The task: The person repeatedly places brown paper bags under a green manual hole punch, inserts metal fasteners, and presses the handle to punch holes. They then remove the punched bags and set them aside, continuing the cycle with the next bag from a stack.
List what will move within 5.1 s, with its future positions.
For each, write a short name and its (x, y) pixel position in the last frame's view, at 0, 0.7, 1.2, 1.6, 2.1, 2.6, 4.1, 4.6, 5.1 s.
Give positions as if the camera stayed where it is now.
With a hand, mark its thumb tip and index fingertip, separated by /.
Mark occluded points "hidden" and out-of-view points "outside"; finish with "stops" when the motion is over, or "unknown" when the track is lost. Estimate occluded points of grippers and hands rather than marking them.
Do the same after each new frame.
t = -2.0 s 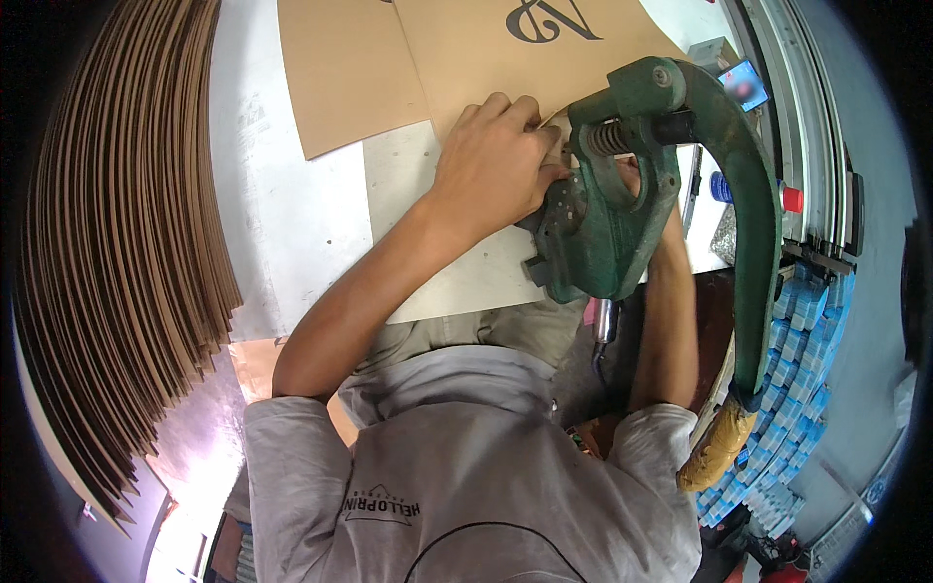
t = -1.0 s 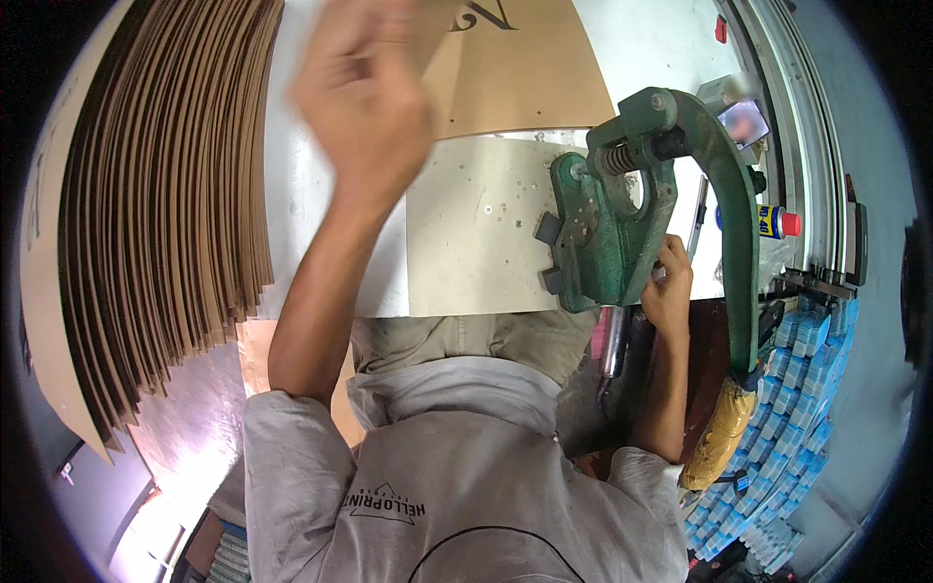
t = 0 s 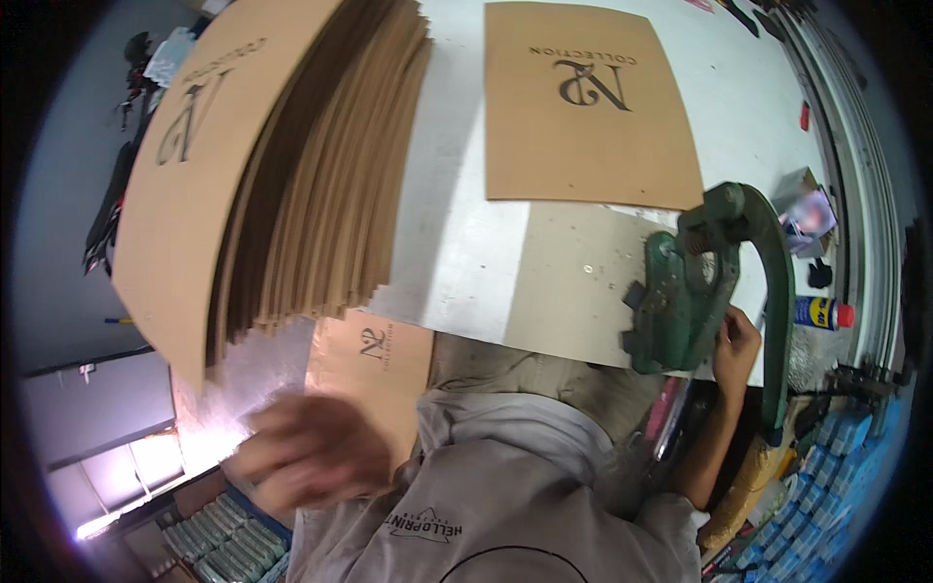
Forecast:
brown paper bag with logo: (586, 105) (592, 112) (603, 147) (604, 159) (603, 165) (602, 133) (669, 172) (659, 167) (562, 95)
green punch lever with taped grip: (777, 321) (777, 321) (777, 321) (777, 321) (754, 310) (796, 333) (796, 333) (775, 327) (783, 327)
left hand: (331, 444)/(312, 433) (597, 188)/(610, 181) (629, 229)/(652, 221) (667, 261)/(665, 240) (660, 263)/(664, 241) (599, 211)/(613, 181) (659, 259)/(659, 234) (649, 253)/(656, 234) (550, 98)/(539, 88)
right hand: (719, 317)/(718, 306) (679, 266)/(680, 244) (700, 256)/(690, 254) (709, 272)/(706, 261) (653, 466)/(690, 357) (719, 318)/(721, 315) (871, 351)/(868, 294) (755, 477)/(802, 361) (723, 323)/(724, 318)

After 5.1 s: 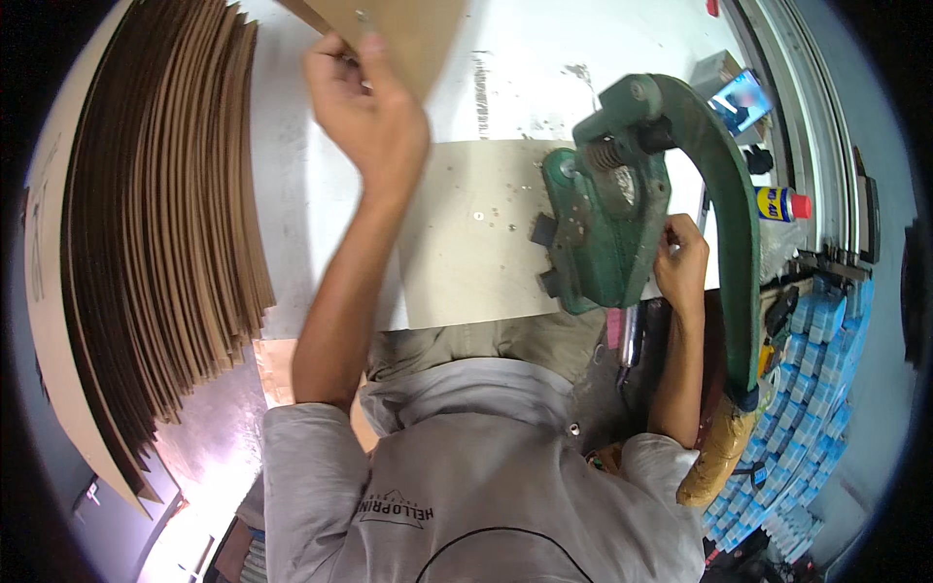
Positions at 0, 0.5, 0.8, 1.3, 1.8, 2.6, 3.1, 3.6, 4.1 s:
brown paper bag with logo: (401, 26) (439, 43) (442, 45) (464, 59) (482, 86) (474, 58) (466, 42) stops
left hand: (378, 34)/(365, 26) (483, 144)/(473, 137) (456, 118)/(463, 97) (505, 126)/(527, 108) (573, 187)/(566, 161) (534, 144)/(538, 126) (466, 156)/(470, 116) stops
right hand: (659, 233)/(659, 227) (603, 184)/(601, 157) (603, 183)/(601, 164) (619, 137)/(594, 133) (638, 192)/(630, 185) (690, 244)/(690, 221) (634, 244)/(643, 212) (654, 228)/(655, 224) (630, 202)/(640, 186)

